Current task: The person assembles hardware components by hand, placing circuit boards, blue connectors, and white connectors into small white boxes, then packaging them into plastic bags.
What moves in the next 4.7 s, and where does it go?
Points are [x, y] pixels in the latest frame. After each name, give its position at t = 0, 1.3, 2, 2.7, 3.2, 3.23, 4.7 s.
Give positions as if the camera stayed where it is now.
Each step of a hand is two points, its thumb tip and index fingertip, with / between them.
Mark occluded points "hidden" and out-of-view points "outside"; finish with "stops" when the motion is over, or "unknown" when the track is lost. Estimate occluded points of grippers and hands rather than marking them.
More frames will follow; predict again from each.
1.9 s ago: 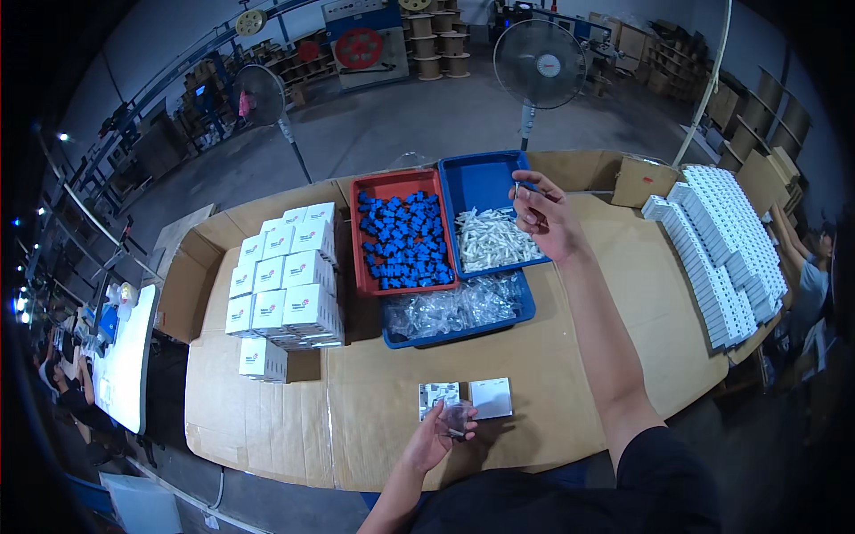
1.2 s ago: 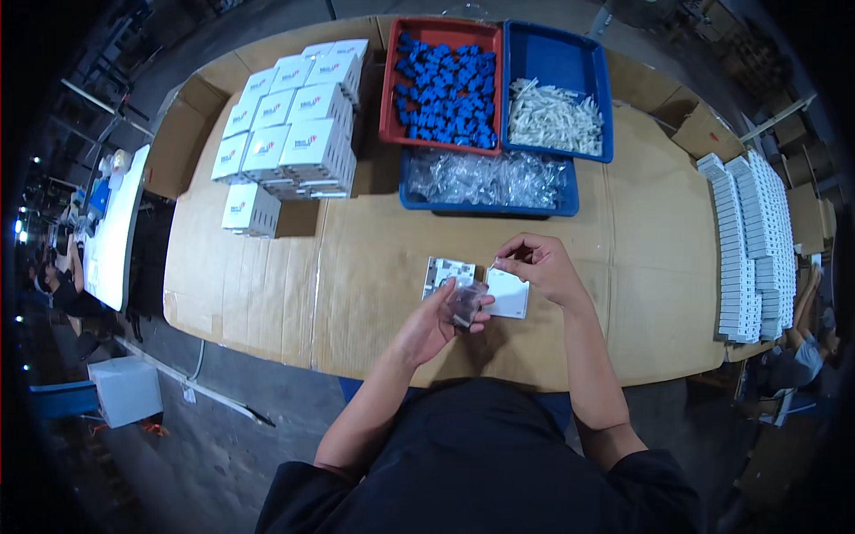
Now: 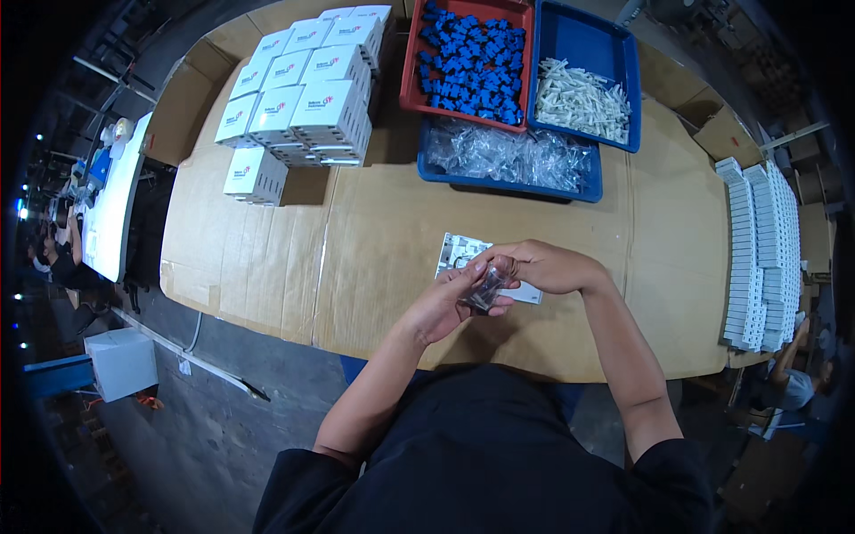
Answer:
small clear plastic bag: [484, 288] [478, 295] [475, 291] [480, 308] [483, 302] stops
white plastic wall plug: hidden [610, 64] [518, 239] [491, 292] hidden hidden hidden
left hand: [478, 262]/[499, 274] [466, 273]/[494, 285] [458, 263]/[492, 273] [476, 280]/[497, 290] [477, 275]/[500, 284] [478, 275]/[500, 285] [476, 289]/[492, 292]
right hand: [491, 263]/[472, 274] [614, 71]/[608, 71] [527, 239]/[520, 232] [494, 297]/[467, 294] [487, 283]/[471, 286] [486, 283]/[472, 287] [609, 82]/[608, 79]

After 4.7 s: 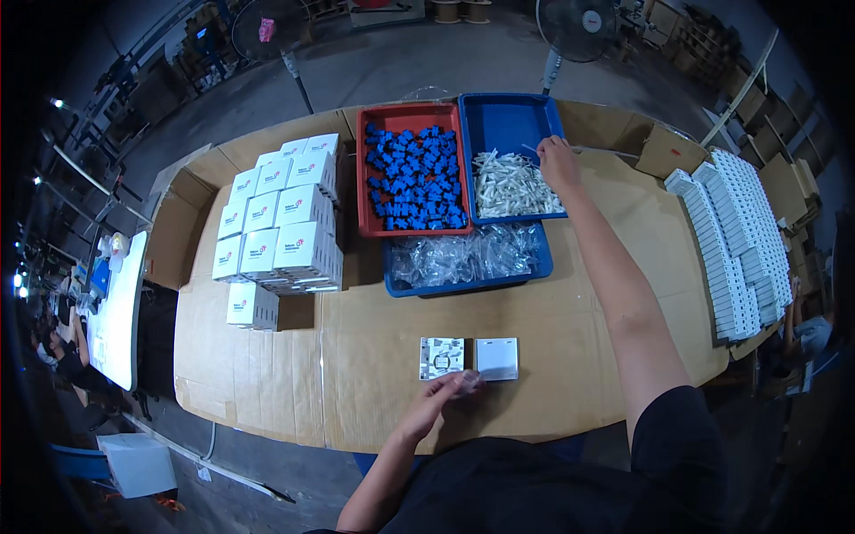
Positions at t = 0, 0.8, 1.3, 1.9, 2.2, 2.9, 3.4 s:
small clear plastic bag: [464, 384] [457, 352] [462, 366] [455, 370] [456, 355] [463, 352] [463, 353]
thin translucent sleeve: [530, 148] [517, 256] [464, 346] hidden hidden hidden hidden
left hand: [457, 378]/[473, 376] [431, 336]/[467, 330] [444, 345]/[475, 343] [440, 348]/[471, 344] [448, 356]/[474, 356] [445, 354]/[447, 346] [446, 353]/[449, 347]
right hand: [542, 152]/[541, 149] [524, 255]/[521, 252] [477, 345]/[474, 338] [461, 365]/[463, 368] [469, 354]/[463, 345] [473, 349]/[471, 336] [475, 346]/[473, 341]

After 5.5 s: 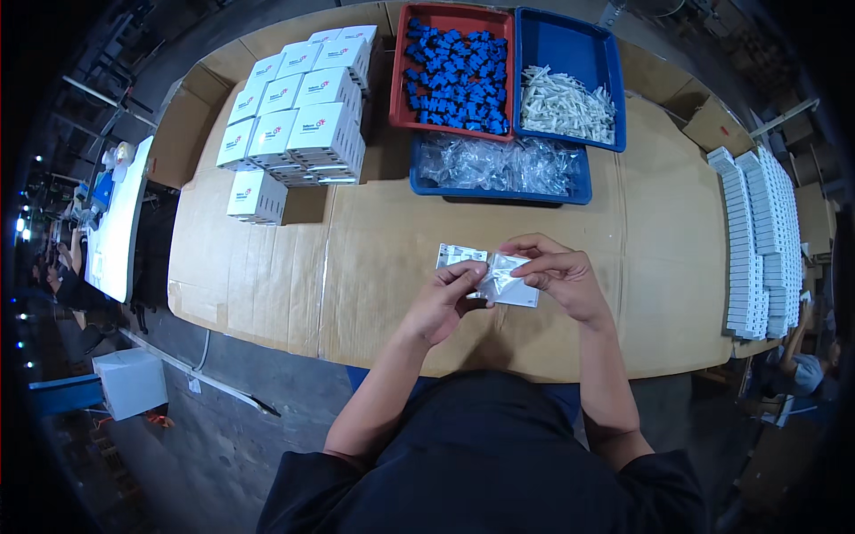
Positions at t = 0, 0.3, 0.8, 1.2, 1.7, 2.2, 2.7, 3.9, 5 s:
small clear plastic bag: [497, 276] [487, 267] [484, 267] [481, 276] [466, 268] [461, 271] [456, 271] [457, 273] [468, 273]
left hand: [475, 265]/[492, 270] [472, 267]/[475, 259] [469, 277]/[470, 260] [467, 286]/[467, 267] [454, 273]/[454, 261] [442, 279]/[446, 270] [438, 286]/[438, 273] [441, 303]/[438, 282] [459, 299]/[442, 252]
right hand: [526, 278]/[514, 269] [517, 283]/[512, 245] [505, 274]/[499, 255] [499, 280]/[495, 262] [487, 268]/[482, 260] [479, 279]/[478, 274] [472, 273]/[476, 271] [478, 285]/[481, 281] [484, 66]/[481, 58]

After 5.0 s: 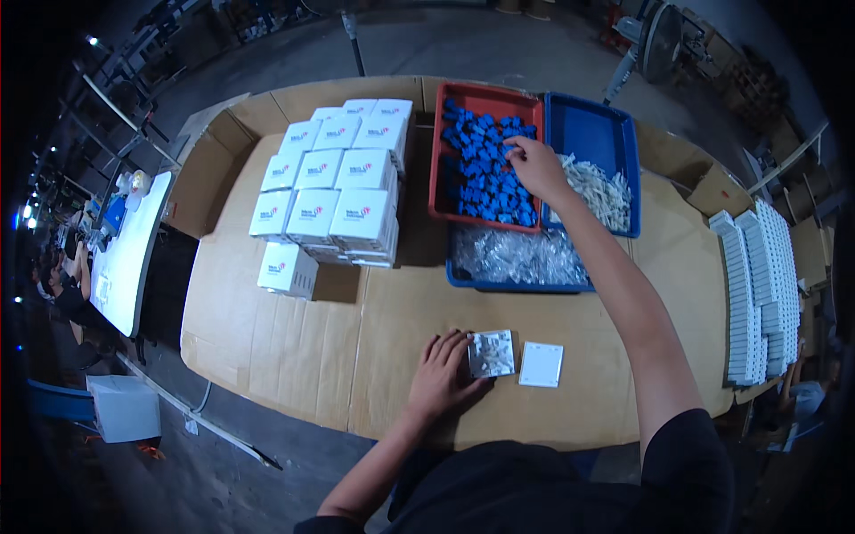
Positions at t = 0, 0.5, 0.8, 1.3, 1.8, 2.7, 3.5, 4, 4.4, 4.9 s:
small clear plastic bag: [492, 355] [492, 355] [490, 353] [486, 350] [486, 353] [483, 358] [488, 349] [484, 356] [469, 375] [508, 377]
white plastic box base: [490, 354] [490, 354] [490, 352] [487, 349] [487, 353] [487, 351] [488, 347] [485, 355] [470, 375] [511, 378]
white square lid with logo: [541, 364] [541, 364] [541, 364] [541, 364] [541, 364] [541, 364] [534, 362] [556, 345] [554, 343] [562, 350]
blue connector: hidden [491, 112] [514, 105] [604, 220] [619, 254] [480, 339] [490, 325] [488, 336] [493, 387] [533, 392]
left hand: [483, 379]/[468, 337] [485, 377]/[468, 337] [484, 379]/[467, 338] [480, 375]/[465, 335] [481, 378]/[464, 337] [482, 376]/[464, 329] [480, 379]/[463, 329] [483, 382]/[461, 335] [438, 358]/[475, 341] [481, 355]/[527, 352]
right hand: [511, 153]/[507, 143] [494, 120]/[488, 112] [522, 121]/[529, 114] [615, 239]/[618, 226] [641, 268]/[622, 230] [483, 348]/[480, 333] [543, 382]/[545, 343] [575, 336]/[574, 331] [545, 358]/[553, 324] [579, 328]/[538, 306]

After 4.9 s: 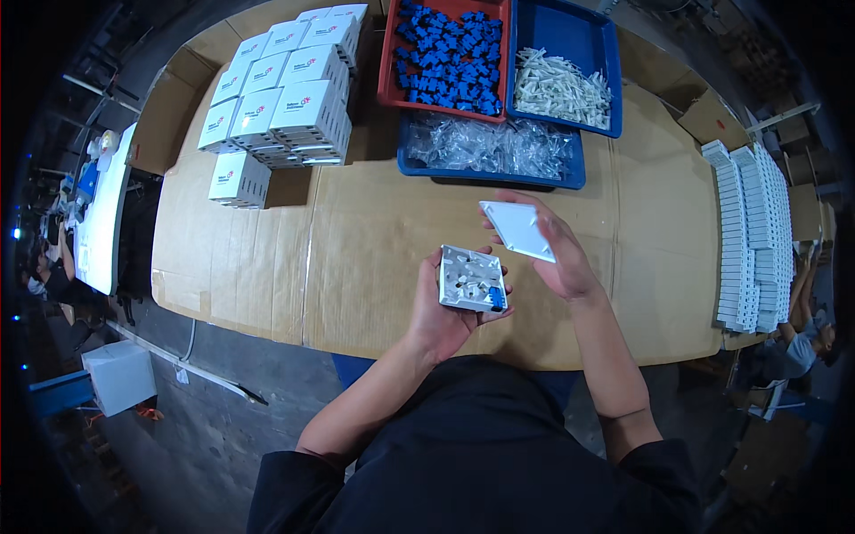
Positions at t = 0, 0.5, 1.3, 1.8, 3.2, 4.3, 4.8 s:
small clear plastic bag: [469, 279] [477, 278] [481, 280] [486, 283] hidden hidden hidden
white plastic box base: [472, 279] [480, 279] [483, 282] [488, 285] [488, 285] [494, 289] [492, 299]
white square lid with logo: [517, 230] [479, 246] [476, 262] [479, 265] [499, 296] [501, 299] [499, 310]
left hand: [436, 251]/[490, 250] [442, 252]/[492, 250] [447, 256]/[492, 252] [451, 259]/[495, 257] [490, 308]/[503, 253] [487, 318]/[490, 279] [481, 328]/[484, 287]
right hand: [545, 216]/[499, 195] [499, 256]/[468, 237] [479, 263]/[459, 253] [483, 267]/[464, 258] [520, 279]/[503, 260] [500, 313]/[507, 265] [495, 325]/[509, 286]

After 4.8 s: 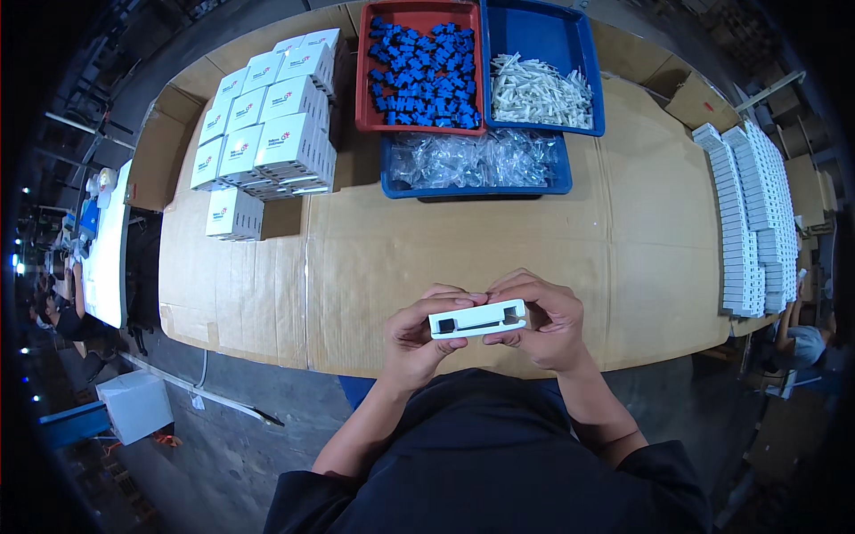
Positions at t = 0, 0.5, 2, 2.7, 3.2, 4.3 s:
white plastic box base: [477, 318] [479, 321] [514, 268] [658, 265] [759, 302] [761, 264]
white square lid with logo: [480, 331] [480, 334] [498, 261] [656, 261] [758, 299] [759, 261]
left hand: [468, 347]/[468, 306] [470, 348]/[471, 309] [491, 309]/[475, 258] [506, 320]/[515, 297] [535, 321]/[544, 304] [534, 319]/[539, 303]
right hand: [482, 343]/[492, 304] [483, 343]/[493, 308] [484, 305]/[524, 227] [638, 274]/[673, 259] [765, 300]/[761, 300] [752, 257]/[765, 261]

